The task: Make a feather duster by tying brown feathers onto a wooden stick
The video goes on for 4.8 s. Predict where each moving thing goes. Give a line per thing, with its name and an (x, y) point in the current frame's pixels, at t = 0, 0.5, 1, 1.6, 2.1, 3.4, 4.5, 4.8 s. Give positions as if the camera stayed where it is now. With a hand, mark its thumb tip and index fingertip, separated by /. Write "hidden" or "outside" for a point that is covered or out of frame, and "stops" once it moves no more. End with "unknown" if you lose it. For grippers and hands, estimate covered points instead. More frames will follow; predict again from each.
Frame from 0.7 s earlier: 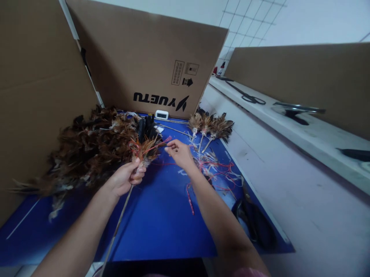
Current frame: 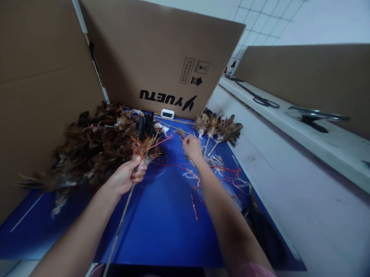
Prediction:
feather duster on wooden stick: (143, 151) (146, 154) (146, 153) (149, 154) (146, 154) (146, 158) (134, 146) (133, 146)
long red string: (182, 166) (182, 166) (182, 166) (182, 166) (182, 166) (181, 171) (171, 173) (171, 173)
single brown feather: (180, 134) (158, 158) (158, 157) (159, 159) (154, 155) hidden hidden hidden
left hand: (142, 158)/(139, 164) (146, 160)/(145, 169) (148, 160)/(146, 169) (151, 162)/(148, 171) (150, 163)/(147, 170) (152, 169)/(147, 173) (137, 157)/(133, 163) (135, 155)/(132, 161)
right hand: (184, 141)/(181, 142) (149, 163)/(150, 165) (147, 160)/(149, 159) (149, 161)/(150, 160) (159, 150)/(161, 152) (141, 180)/(134, 183) (166, 151)/(161, 151) (158, 151)/(154, 149)

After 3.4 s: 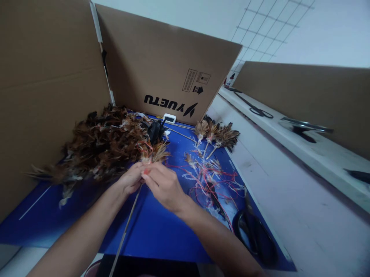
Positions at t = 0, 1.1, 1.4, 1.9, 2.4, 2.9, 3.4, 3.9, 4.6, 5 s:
feather duster on wooden stick: (150, 156) (142, 144) (140, 144) (139, 144) (142, 146) (145, 149) (147, 151) (148, 150) (150, 150) (147, 153)
long red string: (184, 168) (175, 170) stops
single brown feather: hidden (163, 154) (167, 151) (172, 146) (168, 155) (158, 154) (155, 153) (156, 149) (156, 150) hidden
left hand: (156, 167)/(151, 171) (143, 154)/(139, 160) (142, 153)/(139, 158) (142, 153)/(137, 157) (145, 155)/(140, 159) (150, 157)/(145, 165) (153, 161)/(148, 165) (154, 160)/(151, 166) (156, 161)/(151, 167) (156, 161)/(150, 170)
right hand: (148, 174)/(141, 177) (169, 152)/(164, 151) (160, 152)/(157, 150) (177, 148)/(176, 149) (170, 155)/(169, 153) (170, 154)/(164, 152) (156, 158)/(150, 158) (153, 155)/(151, 154) (152, 155)/(152, 153) (145, 145)/(149, 146)

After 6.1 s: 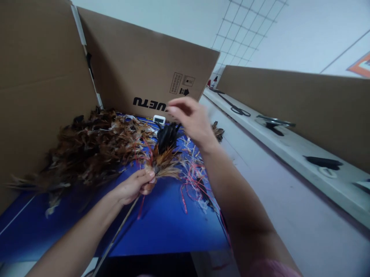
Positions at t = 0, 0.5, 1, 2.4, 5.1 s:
feather duster on wooden stick: (157, 165) (200, 210) (231, 259) (126, 168) (166, 229)
long red string: (140, 150) hidden hidden (167, 196) (159, 207)
left hand: (157, 173)/(150, 183) (190, 223)/(178, 235) (214, 276)/outside (131, 181)/(124, 189) (152, 242)/(148, 241)

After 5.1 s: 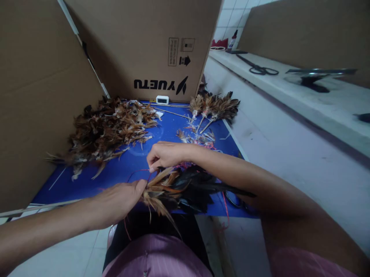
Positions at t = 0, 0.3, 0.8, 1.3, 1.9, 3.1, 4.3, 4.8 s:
feather duster on wooden stick: (155, 192) (154, 180) (155, 176) (153, 153) (142, 148) (101, 163) (121, 140) (144, 172)
long red string: (148, 174) (149, 167) (148, 164) (170, 150) (154, 167) (158, 165) (133, 159) hidden
tangle of string scraps: (198, 140) (198, 140) (198, 140) (198, 140) (198, 140) (187, 143) stops
left hand: (140, 199)/(140, 199) (143, 184)/(141, 184) (152, 174)/(144, 184) (151, 168)/(146, 167) (142, 158)/(134, 164) (98, 179)/(90, 188) (123, 147)/(116, 157) (133, 184)/(130, 195)
right hand: (152, 172)/(155, 172) (153, 164)/(155, 165) (151, 159)/(150, 161) (155, 172)/(156, 177) (171, 176)/(162, 171) (199, 136)/(199, 135) (135, 160)/(131, 164) unknown

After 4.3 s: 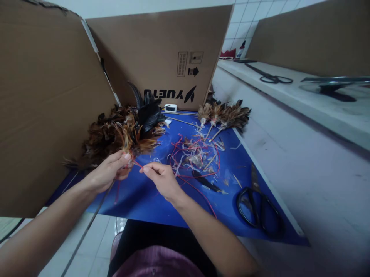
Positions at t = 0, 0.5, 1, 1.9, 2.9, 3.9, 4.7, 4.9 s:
feather duster on wooden stick: (132, 148) (154, 182) (170, 208) (181, 237) (119, 162) (132, 135) (132, 150) (131, 149)
long red string: (142, 167) hidden hidden (181, 163) (172, 158) (162, 197) (170, 183) (171, 181)
left hand: (134, 155)/(127, 165) (142, 194)/(139, 204) (158, 219)/(157, 226) (178, 233)/(164, 243) (106, 175)/(106, 177) (123, 146)/(129, 143) (133, 156)/(131, 163) (132, 158)/(130, 164)

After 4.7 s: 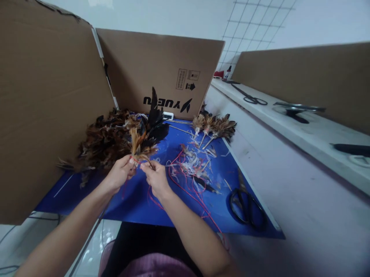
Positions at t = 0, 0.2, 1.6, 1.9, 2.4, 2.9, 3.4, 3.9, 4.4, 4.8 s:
feather duster on wooden stick: (138, 152) (137, 151) (142, 154) (144, 153) (152, 143) (146, 147) (147, 143) (148, 146) (150, 148) (151, 149)
long red string: (173, 185) (174, 183) (185, 185) (187, 183) (168, 184) (174, 180) (159, 169) (155, 161) (160, 164) (153, 160)
tangle of string scraps: (193, 163) (193, 163) (193, 163) (193, 163) (193, 163) (195, 149) (192, 138) (188, 144) stops
left hand: (139, 159)/(136, 165) (139, 160)/(135, 166) (145, 160)/(143, 167) (147, 158)/(143, 167) (155, 150)/(148, 156) (145, 152)/(140, 161) (145, 147)/(142, 155) (146, 148)/(145, 155) (148, 150)/(146, 157) (149, 150)/(149, 158)
right hand: (141, 164)/(146, 169) (140, 163)/(144, 170) (149, 164)/(150, 167) (148, 163)/(150, 166) (162, 166)/(157, 167) (173, 161)/(169, 154) (174, 141)/(172, 141) (154, 167)/(155, 158) (159, 165)/(160, 166) (150, 162)/(155, 160)

